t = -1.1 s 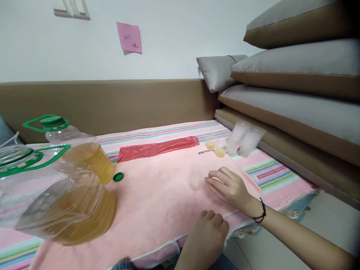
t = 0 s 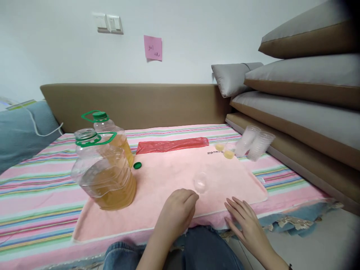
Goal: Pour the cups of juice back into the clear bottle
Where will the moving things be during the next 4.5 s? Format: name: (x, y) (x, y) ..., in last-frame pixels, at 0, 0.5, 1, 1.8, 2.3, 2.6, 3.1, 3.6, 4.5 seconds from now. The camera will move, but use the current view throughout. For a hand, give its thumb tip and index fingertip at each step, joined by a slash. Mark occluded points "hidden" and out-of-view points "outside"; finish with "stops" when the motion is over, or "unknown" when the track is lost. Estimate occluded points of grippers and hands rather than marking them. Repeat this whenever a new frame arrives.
large clear juice bottle without cap: (104, 173) (104, 173) (104, 173) (104, 182) (108, 178) (132, 175) (199, 205) (253, 215) (277, 244)
left hand: (192, 201)/(200, 201) (131, 197)/(138, 190) (75, 205)/(72, 201) (84, 197)/(89, 188) (81, 199)/(86, 185) (98, 198)/(104, 179) (192, 243)/(190, 182) unknown
right hand: (228, 218)/(224, 206) (232, 226)/(227, 217) (210, 228)/(208, 210) (102, 203)/(116, 170) (102, 197)/(120, 170) (126, 196)/(140, 167) (201, 227)/(204, 186) (261, 249)/(261, 184) (281, 248)/(289, 199)

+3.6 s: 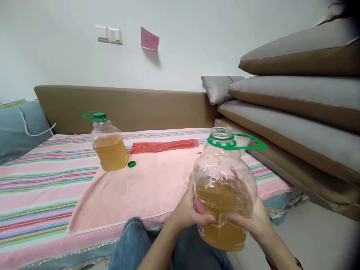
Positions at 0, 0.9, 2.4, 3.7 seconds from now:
large clear juice bottle without cap: (224, 192) (243, 215) stops
right hand: (227, 212)/(232, 170) (247, 219)/(255, 183) (233, 210)/(237, 176) (231, 207)/(234, 176)

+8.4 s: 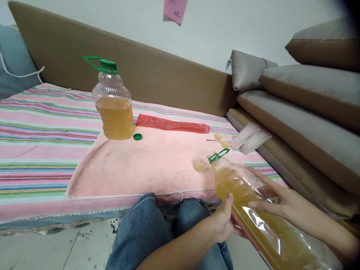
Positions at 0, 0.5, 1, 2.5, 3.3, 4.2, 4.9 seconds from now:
large clear juice bottle without cap: (260, 213) (260, 212) (258, 208) (129, 142) (114, 140) (105, 134) (105, 134)
clear plastic cup: (200, 164) (200, 164) (200, 164) (200, 164) (200, 164) (200, 164) (211, 160)
left hand: (226, 191)/(251, 201) (227, 190)/(250, 198) (227, 186)/(246, 194) (113, 167)/(92, 158) (139, 161)/(112, 153) (198, 174)/(190, 154) (204, 171)/(200, 157)

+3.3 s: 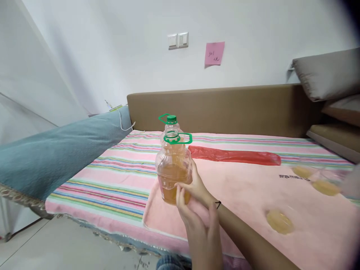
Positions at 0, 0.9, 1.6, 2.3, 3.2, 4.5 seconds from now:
large clear juice bottle without cap: (174, 170) (169, 163) stops
clear plastic cup: (281, 221) (281, 221) (307, 214) outside outside outside
left hand: (204, 202)/(180, 189) (287, 235)/(263, 198) (298, 233)/(282, 205) (318, 255)/(327, 255) (315, 255)/(324, 252) (325, 241)/(316, 231)
right hand: (175, 183)/(187, 155) (308, 233)/(310, 214) (309, 215)/(312, 203) outside (359, 194)/outside outside

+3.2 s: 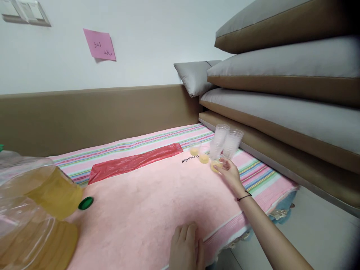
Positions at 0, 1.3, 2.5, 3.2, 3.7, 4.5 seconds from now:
left hand: (195, 240)/(200, 230) (191, 231)/(191, 219) (191, 230)/(191, 219) (192, 236)/(196, 226) stops
right hand: (214, 165)/(219, 159) (235, 187)/(234, 182) (236, 182)/(229, 177) (236, 181)/(230, 174) (237, 181)/(238, 178) (233, 186)/(228, 179)

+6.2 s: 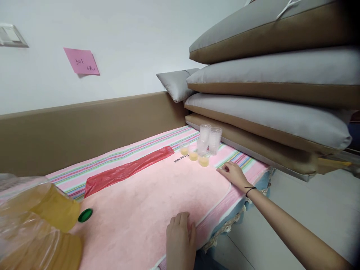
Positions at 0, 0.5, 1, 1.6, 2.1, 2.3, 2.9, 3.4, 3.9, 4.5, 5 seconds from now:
clear plastic cup: hidden hidden (215, 135) (209, 141) (188, 174) (180, 200) (174, 213) (172, 217) (171, 215) (173, 198) (171, 202)
short stack of clear plastic cups: hidden hidden (215, 143) (209, 147) (186, 180) (178, 208) (171, 222) (170, 225) (170, 222) (149, 226) (147, 228)
left hand: (188, 223)/(192, 217) (188, 223)/(191, 215) (187, 221)/(191, 213) (186, 223)/(189, 215) (184, 215)/(172, 198) (185, 215)/(164, 198) (181, 223)/(163, 204) (180, 224)/(163, 207) (177, 226)/(161, 211) (157, 224)/(139, 213) (156, 228)/(135, 214)
right hand: (218, 168)/(224, 172) (218, 166)/(223, 170) (207, 144)/(206, 145) (206, 138)/(208, 143) (200, 170)/(198, 172) (193, 197)/(190, 201) (188, 218)/(182, 221) (186, 223)/(177, 227) (187, 219)/(176, 224) (184, 196)/(183, 200) (182, 206)/(175, 200)

